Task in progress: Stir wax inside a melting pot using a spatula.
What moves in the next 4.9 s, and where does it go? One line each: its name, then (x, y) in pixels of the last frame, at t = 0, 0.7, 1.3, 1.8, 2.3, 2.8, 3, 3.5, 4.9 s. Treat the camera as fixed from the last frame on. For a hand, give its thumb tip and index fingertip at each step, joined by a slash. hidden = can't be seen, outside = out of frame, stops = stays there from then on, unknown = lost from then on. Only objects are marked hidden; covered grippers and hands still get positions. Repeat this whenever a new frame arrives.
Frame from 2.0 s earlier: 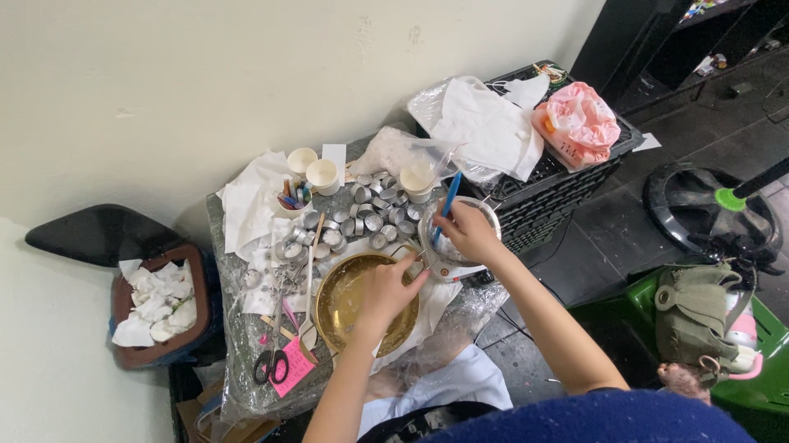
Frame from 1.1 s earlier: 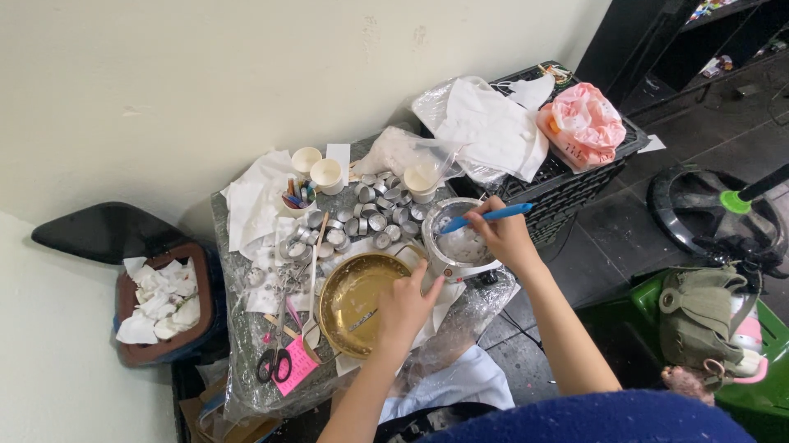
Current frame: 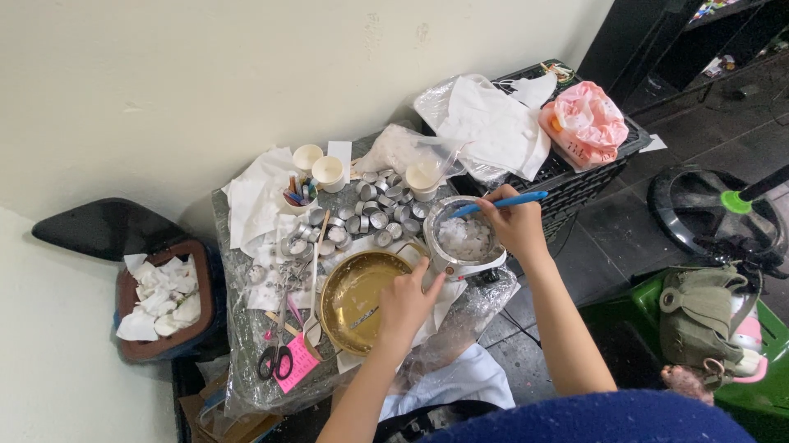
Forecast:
blue spatula: (499, 203) (506, 214) (527, 205) (496, 220) (508, 207) (514, 208) (509, 208) (510, 219) (486, 205)
right hand: (481, 201)/(486, 203) (490, 208)/(492, 216) (510, 200)/(510, 207) (479, 217)/(485, 223) (487, 204)/(490, 212) (495, 201)/(503, 211) (488, 205)/(495, 212) (520, 220)/(517, 208) (499, 188)/(494, 179)

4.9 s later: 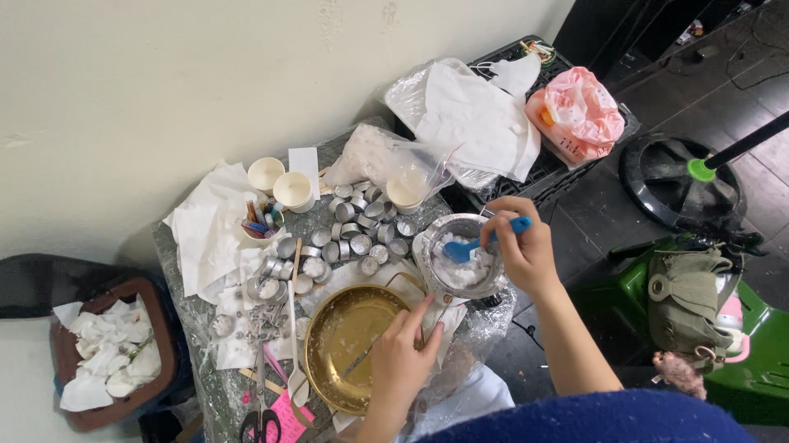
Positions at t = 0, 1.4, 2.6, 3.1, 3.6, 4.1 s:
blue spatula: (487, 239) (503, 245) (531, 250) (525, 254) (514, 244) (501, 243)
right hand: (501, 219)/(494, 208) (512, 215)/(511, 221) (553, 237)/(545, 240) (543, 242)/(537, 243) (526, 228)/(522, 234) (506, 227)/(504, 233)

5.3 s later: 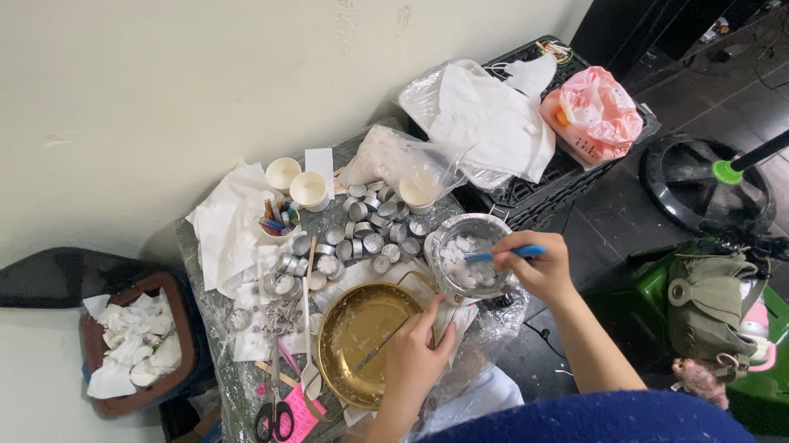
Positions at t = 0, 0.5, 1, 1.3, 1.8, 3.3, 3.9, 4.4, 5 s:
blue spatula: (505, 253) (507, 239) (511, 243) (510, 234) (500, 241) (519, 244) (519, 252) (510, 261) (470, 219)
left hand: (452, 325)/(444, 295) (453, 327)/(445, 297) (454, 327)/(445, 296) (453, 327)/(445, 295) (453, 330)/(442, 287) (442, 315)/(434, 283) (441, 312)/(433, 282) (445, 314)/(434, 284) (444, 319)/(437, 285)
right hand: (497, 253)/(498, 251) (532, 216)/(528, 209) (515, 220)/(526, 230) (511, 232)/(512, 223) (501, 242)/(502, 235) (517, 248)/(519, 240) (513, 232)/(518, 239) (494, 243)/(502, 263) (462, 190)/(464, 220)

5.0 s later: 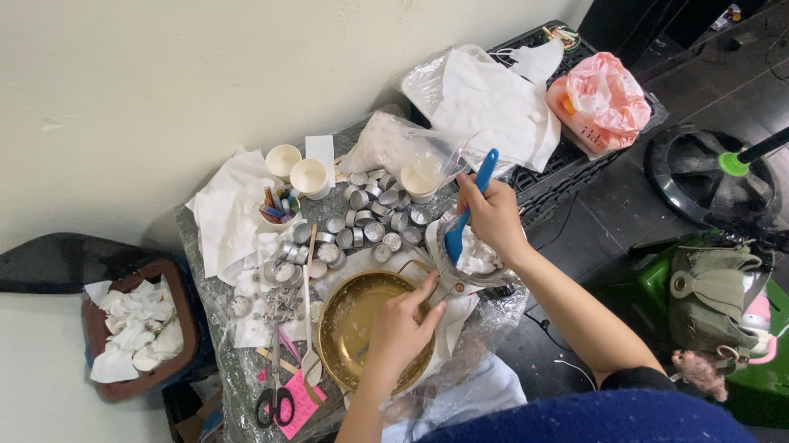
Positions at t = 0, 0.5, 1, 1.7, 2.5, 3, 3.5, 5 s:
blue spatula: (471, 206) (492, 207) (502, 243) (494, 210) (467, 212) (468, 219) (511, 207) (472, 213)
left hand: (444, 306)/(437, 272) (440, 304)/(432, 272) (436, 292)/(417, 267) (440, 294)/(417, 273) (444, 294)/(420, 279) (442, 293)/(420, 275) (442, 292)/(420, 273) (432, 288)/(411, 274)
right hand: (463, 176)/(465, 207) (494, 206)/(487, 205) (499, 254)/(504, 242) (490, 214)/(494, 206) (465, 210)/(466, 202) (461, 221)/(467, 213) (505, 211)/(507, 201) (460, 214)/(472, 212)

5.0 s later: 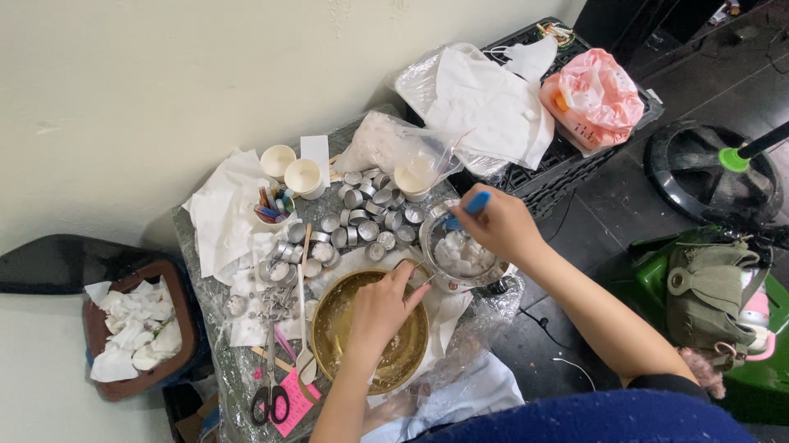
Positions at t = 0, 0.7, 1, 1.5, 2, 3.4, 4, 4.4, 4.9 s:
blue spatula: (467, 210) (467, 204) (458, 218) (480, 207) (452, 213) (513, 236) (494, 235) (487, 237) (479, 236)
left hand: (429, 287)/(407, 272) (426, 290)/(408, 276) (426, 288)/(408, 272) (427, 289)/(407, 276) (426, 288)/(405, 272) (437, 300)/(419, 288) (441, 301)/(425, 278) stops
right hand: (455, 212)/(467, 210) (457, 201)/(453, 214) (448, 220)/(451, 231) (473, 203)/(466, 215) (444, 211)/(439, 223) (504, 232)/(501, 234) (481, 238)/(483, 232) (502, 231)/(487, 220) (499, 230)/(487, 216)

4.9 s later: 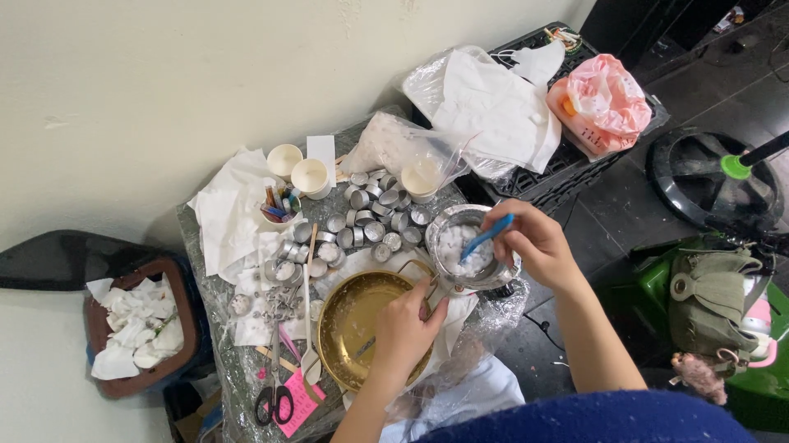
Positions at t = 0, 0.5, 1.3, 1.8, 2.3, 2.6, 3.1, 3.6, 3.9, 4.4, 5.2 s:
right hand: (506, 232)/(494, 218) (512, 235)/(504, 231) (508, 227)/(505, 216) (498, 216)/(501, 220) (502, 216)/(505, 209) (495, 214)/(508, 213) (501, 211)/(506, 207) (496, 208)/(508, 207) (488, 234)/(482, 224) (494, 216)/(500, 210) (486, 225)/(486, 209)

